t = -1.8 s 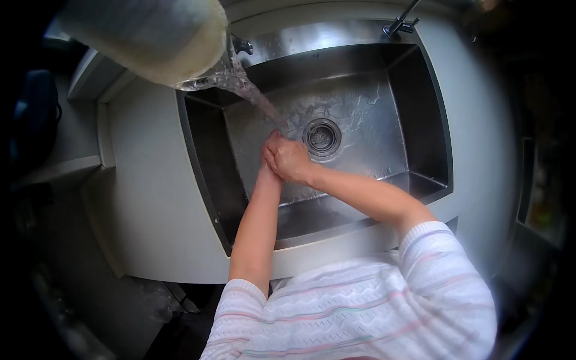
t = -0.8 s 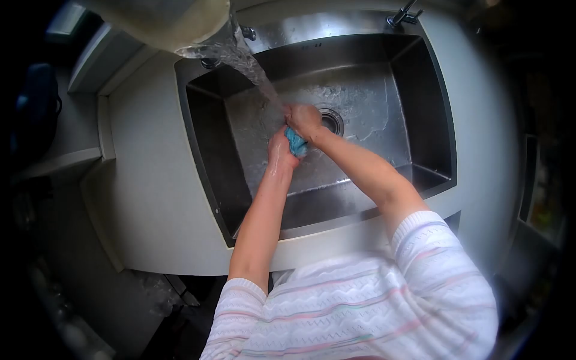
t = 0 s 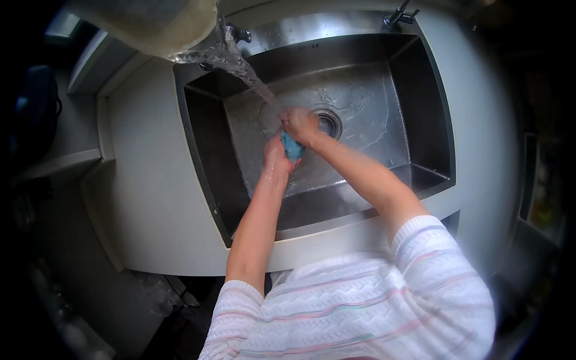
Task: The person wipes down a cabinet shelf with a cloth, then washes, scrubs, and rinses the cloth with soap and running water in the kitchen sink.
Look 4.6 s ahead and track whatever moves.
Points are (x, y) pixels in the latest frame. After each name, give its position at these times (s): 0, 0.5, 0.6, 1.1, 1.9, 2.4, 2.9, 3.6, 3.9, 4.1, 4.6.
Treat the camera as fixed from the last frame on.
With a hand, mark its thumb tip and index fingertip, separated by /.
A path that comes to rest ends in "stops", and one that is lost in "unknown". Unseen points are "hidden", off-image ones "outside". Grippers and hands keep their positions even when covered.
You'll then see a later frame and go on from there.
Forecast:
teal cloth: (291, 147) (289, 123) (290, 122) (296, 144) (289, 125) (277, 131) (284, 137) (293, 145) (294, 122) (295, 126) (291, 124)
chrome faucet lever: (243, 35) (243, 35) (243, 35) (243, 35) (243, 35) (243, 35) (243, 35) (243, 35) (243, 35) (247, 21) (263, 37)
left hand: (282, 127)/(291, 131) (272, 124)/(281, 120) (278, 131)/(278, 127) (280, 116)/(285, 116) (265, 128)/(267, 124) (263, 121)/(273, 117) (272, 122)/(280, 118) (283, 120)/(290, 119) (275, 111)/(286, 109) (279, 108)/(292, 108) (273, 106)/(281, 101)
right hand: (278, 116)/(285, 120) (288, 120)/(289, 110) (298, 100)/(296, 101) (279, 107)/(285, 109) (309, 127)/(311, 112) (289, 124)/(283, 116) (282, 113)/(286, 114) (280, 120)/(286, 117) (272, 71)/(278, 53) (233, 33)/(235, 17) (254, 24)/(253, 30)

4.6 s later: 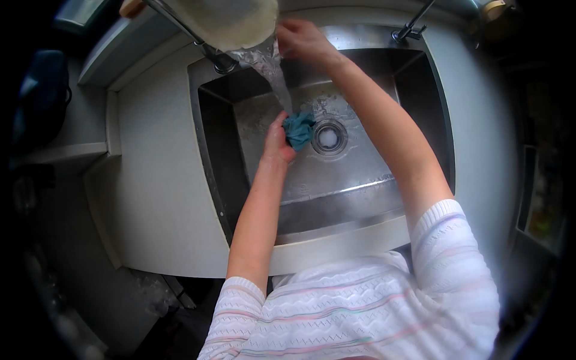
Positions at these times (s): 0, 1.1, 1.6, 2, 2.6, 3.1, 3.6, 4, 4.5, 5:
teal cloth: (299, 130) (293, 154) (288, 139) (295, 151) (295, 133) (298, 110) (267, 110) (267, 138) (269, 141) (323, 139)
chrome faucet lever: (276, 43) (258, 19) stops
left hand: (283, 112)/(291, 107) (283, 125)/(294, 125) (275, 122)/(284, 122) (283, 125)/(295, 128) (288, 132)/(286, 121) (252, 114)/(251, 121) (233, 116)/(249, 115) (222, 125)/(259, 108) (227, 123)/(254, 116) (304, 142)/(307, 117)
right hand: (270, 29)/(268, 35) (286, 125)/(290, 124) (287, 125)/(289, 122) (286, 121)/(289, 125) (316, 119)/(316, 120) (330, 75)/(329, 82) (295, 120)/(291, 113) (313, 131)/(302, 109) (308, 112)/(298, 114) (317, 125)/(304, 122)

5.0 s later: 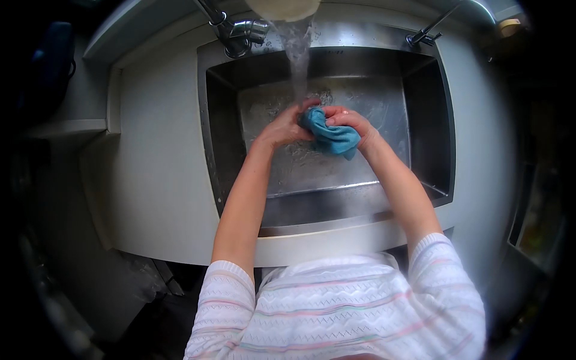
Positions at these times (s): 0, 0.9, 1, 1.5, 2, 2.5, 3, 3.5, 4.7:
teal cloth: (331, 135) (310, 127) (312, 128) (328, 101) (329, 107) (323, 110) (327, 89) (334, 28) (348, 16)
left hand: (312, 136)/(316, 112) (297, 127)/(301, 109) (299, 123)/(303, 103) (314, 78)/(324, 75) (321, 81)/(335, 81) (313, 84)/(329, 84) (306, 57)/(327, 54) outside outside
right hand: (328, 121)/(315, 117) (269, 22)/(261, 13) (300, 40)/(284, 48) (365, 81)/(360, 78) unknown

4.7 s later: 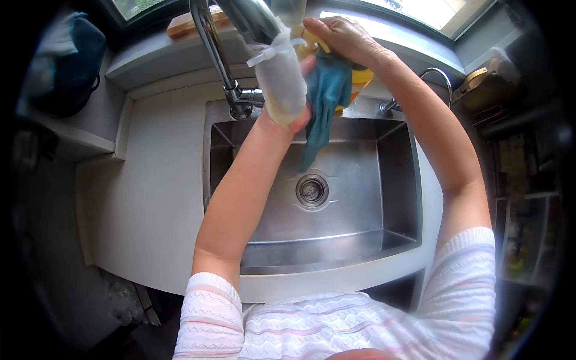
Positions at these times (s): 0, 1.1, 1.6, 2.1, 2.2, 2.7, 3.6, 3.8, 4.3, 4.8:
teal cloth: (327, 97) (302, 183) (297, 184) (290, 187) (289, 188) (291, 191) (293, 195) (290, 194) (312, 201) (302, 205)
yellow dish soap jug: (353, 76) outside outside outside outside hidden hidden hidden hidden hidden
left hand: (302, 57)/(321, 55) (291, 164)/(305, 166) (288, 166)/(300, 167) (263, 153)/(276, 158) (264, 155)/(279, 156) (267, 160)/(280, 163) (279, 164)/(294, 166) (277, 165)/(288, 168) (273, 166)/(285, 168) (272, 165)/(285, 167)
right hand: (304, 22)/(309, 28) outside (300, 101)/(292, 102) (261, 165)/(275, 168) (265, 151)/(276, 160) (265, 163)/(273, 171) (282, 150)/(287, 158) (288, 161)/(289, 169) (268, 169)/(275, 178) (268, 166)/(276, 175)

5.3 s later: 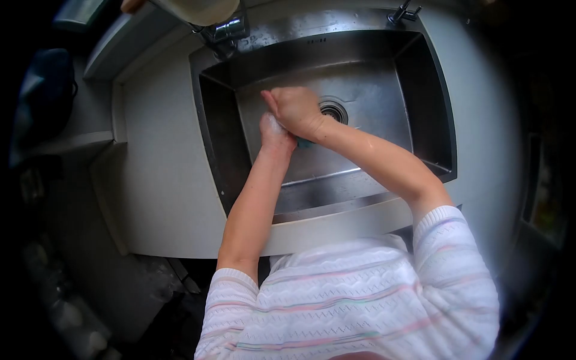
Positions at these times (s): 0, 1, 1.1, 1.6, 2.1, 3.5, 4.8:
teal cloth: (304, 142) (298, 125) (292, 122) (301, 105) (303, 118) (301, 110) (333, 120)
left hand: (275, 97)/(288, 94) (273, 92)/(289, 94) (263, 89)/(279, 92) (259, 108)/(256, 95) (267, 121)/(270, 111) (300, 123)/(295, 123) (275, 101)/(289, 101)
right hand: (268, 89)/(277, 98) (274, 85)/(281, 92) (285, 104)/(285, 110) (336, 67)/(334, 72) (328, 116)/(338, 111) (295, 64)/(300, 75) (276, 107)/(283, 111)

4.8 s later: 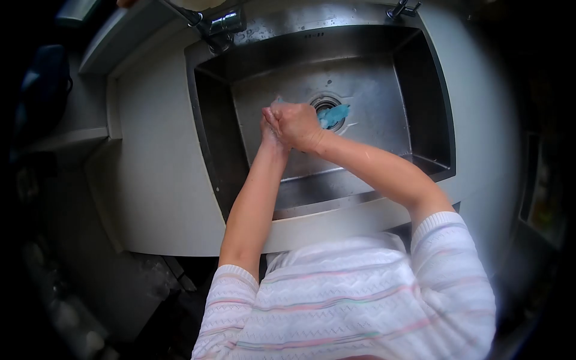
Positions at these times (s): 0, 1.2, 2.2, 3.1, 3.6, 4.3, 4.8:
teal cloth: (332, 115) (298, 129) (320, 121) (292, 113) (292, 120) (291, 128) (297, 111)
left hand: (273, 95)/(287, 95) (271, 94)/(288, 94) (264, 98)/(275, 101) (262, 103)/(269, 100) (273, 104)/(286, 102) (277, 104)/(283, 104) (262, 103)/(266, 97)
right hand: (273, 101)/(281, 106) (272, 90)/(281, 94) (260, 124)/(267, 121) (321, 116)/(325, 112) (267, 122)/(272, 124) (281, 109)/(287, 113) (317, 109)/(311, 113)

